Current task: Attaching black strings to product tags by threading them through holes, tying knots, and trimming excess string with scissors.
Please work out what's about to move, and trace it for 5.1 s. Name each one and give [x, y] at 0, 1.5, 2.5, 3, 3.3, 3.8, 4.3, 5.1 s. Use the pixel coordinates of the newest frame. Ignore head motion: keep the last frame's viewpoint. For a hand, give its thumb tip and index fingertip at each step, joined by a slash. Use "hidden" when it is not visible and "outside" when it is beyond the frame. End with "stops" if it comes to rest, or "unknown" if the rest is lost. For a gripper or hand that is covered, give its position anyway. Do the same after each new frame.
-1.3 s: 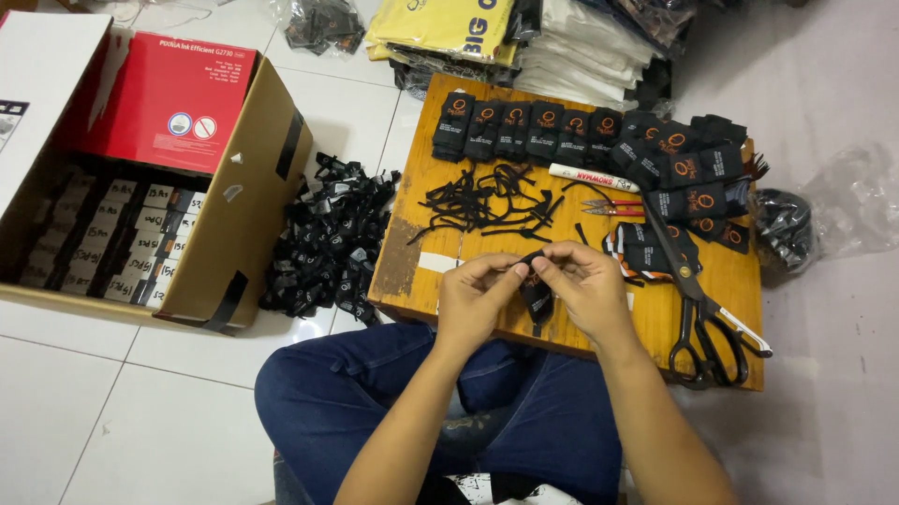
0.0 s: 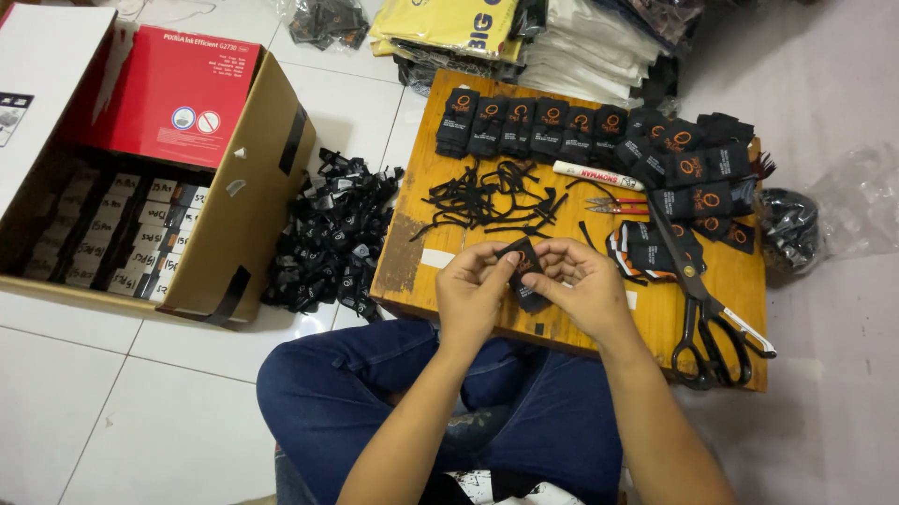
black product tag with orange logo and string: [525, 276] [525, 286] [535, 296] stops
left hand: [513, 257]/[509, 249] [516, 259]/[511, 254] [521, 272]/[515, 263] stops

